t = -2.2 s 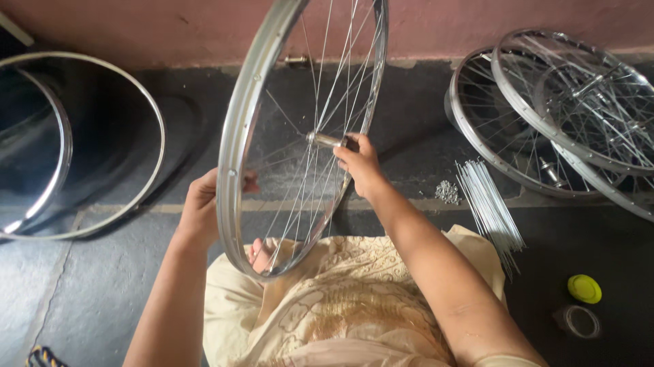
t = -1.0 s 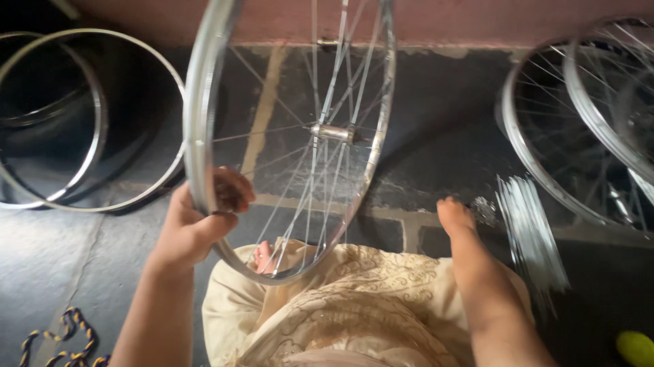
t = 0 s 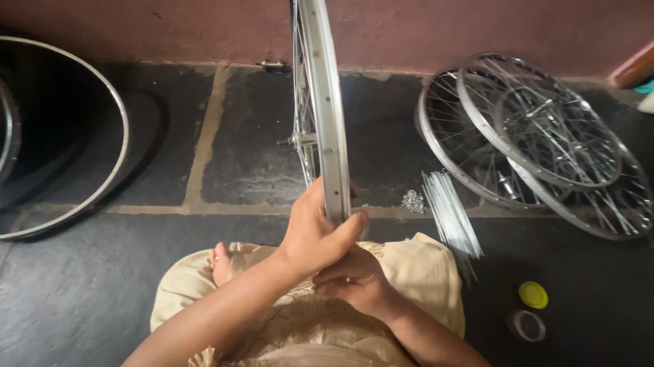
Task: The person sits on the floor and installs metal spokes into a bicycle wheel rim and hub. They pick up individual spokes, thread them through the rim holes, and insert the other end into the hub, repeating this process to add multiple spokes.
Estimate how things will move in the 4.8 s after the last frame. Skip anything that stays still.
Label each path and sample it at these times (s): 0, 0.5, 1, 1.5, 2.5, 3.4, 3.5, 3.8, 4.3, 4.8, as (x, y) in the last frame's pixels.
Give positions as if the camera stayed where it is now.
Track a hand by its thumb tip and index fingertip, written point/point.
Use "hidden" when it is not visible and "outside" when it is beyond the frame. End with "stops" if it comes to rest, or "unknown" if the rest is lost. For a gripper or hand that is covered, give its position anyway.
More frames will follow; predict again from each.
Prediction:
partly laced bicycle wheel: (310, 140) (328, 151) (332, 156) (310, 155) (294, 164) (307, 158) (306, 158) (301, 159) stops
small spoke nipple: (360, 231) (343, 312) (348, 323) hidden hidden (378, 238) (365, 234) stops
left hand: (356, 214)/(352, 191) (361, 228)/(373, 220) (376, 227)/(377, 227) (360, 224)/(366, 225) (361, 231)/(358, 238) (355, 222)/(361, 220) (354, 222)/(360, 220) (351, 221)/(359, 217) (352, 219)/(362, 213) (351, 220)/(359, 219)
right hand: (317, 296)/(319, 286) (345, 319)/(344, 306) (355, 331)/(354, 321) (389, 280)/(395, 272) (336, 314)/(339, 312) (379, 243)/(384, 236) (371, 234)/(372, 228) (360, 227)/(359, 221) (361, 225)/(365, 222) (369, 230)/(376, 228)

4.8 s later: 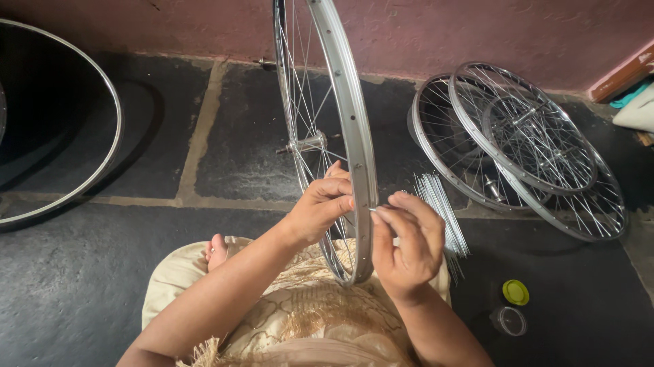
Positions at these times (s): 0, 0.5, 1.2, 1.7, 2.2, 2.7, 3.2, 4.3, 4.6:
partly laced bicycle wheel: (313, 142) (313, 142) (308, 141) (308, 139) (310, 140) (312, 140) (313, 140) (302, 132) (301, 134)
left hand: (358, 205)/(364, 205) (358, 202)/(366, 200) (352, 197)/(360, 190) (352, 207)/(364, 203) (348, 207)/(360, 201) (352, 204)/(361, 203) (352, 200)/(363, 206) (286, 178)/(258, 117) (271, 173)/(244, 119)
right hand: (377, 211)/(385, 208) (369, 206)/(374, 202) (362, 219)/(358, 208) (369, 228)/(362, 208) (359, 254)/(385, 229) (349, 261)/(380, 233) (348, 260)/(377, 233) (252, 259)/(255, 206) (260, 279)/(246, 258)

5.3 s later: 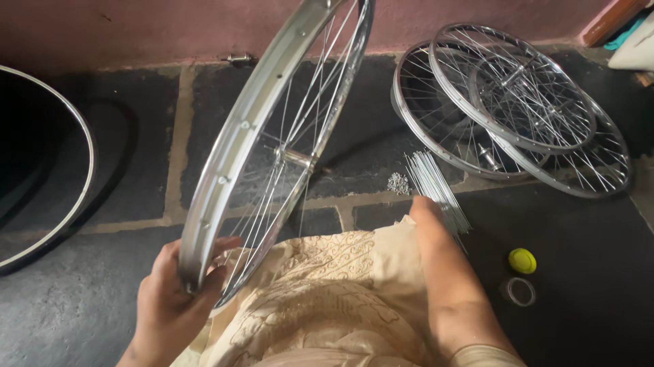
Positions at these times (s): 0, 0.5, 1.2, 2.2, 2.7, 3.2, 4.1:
partly laced bicycle wheel: (291, 156) (287, 136) (263, 126) (255, 133) (255, 138) (272, 144) (272, 149)
metal spoke: hidden hidden hidden (324, 153) (308, 148) (284, 147) (267, 151)
left hand: (222, 269)/(207, 240) (201, 243)/(186, 208) (154, 203)/(128, 160) (150, 219)/(126, 185) (162, 227)/(139, 197) (184, 260)/(184, 206) (220, 142)/(227, 135)
right hand: (418, 202)/(418, 202) (429, 206)/(436, 203) (435, 213)/(438, 210) (368, 169)/(357, 160) (348, 162)/(337, 154) (290, 154)/(300, 134) (282, 160)/(296, 140)

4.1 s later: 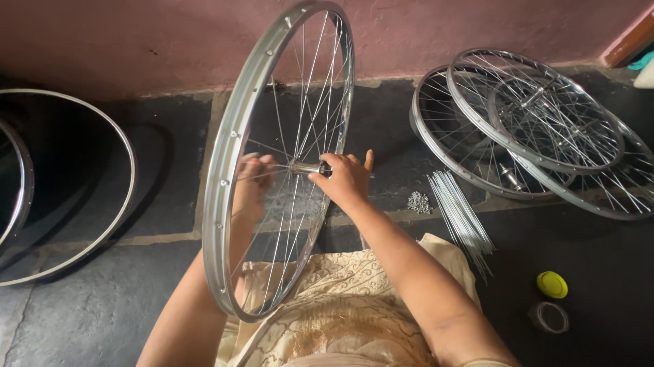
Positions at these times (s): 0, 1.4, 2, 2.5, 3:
metal spoke: (296, 169) (272, 112) (256, 124) (281, 125) (282, 131)
left hand: (255, 161)/(261, 154) (260, 85)/(261, 69) (258, 96)/(222, 86) (274, 80)/(273, 84) (272, 84)/(277, 91)

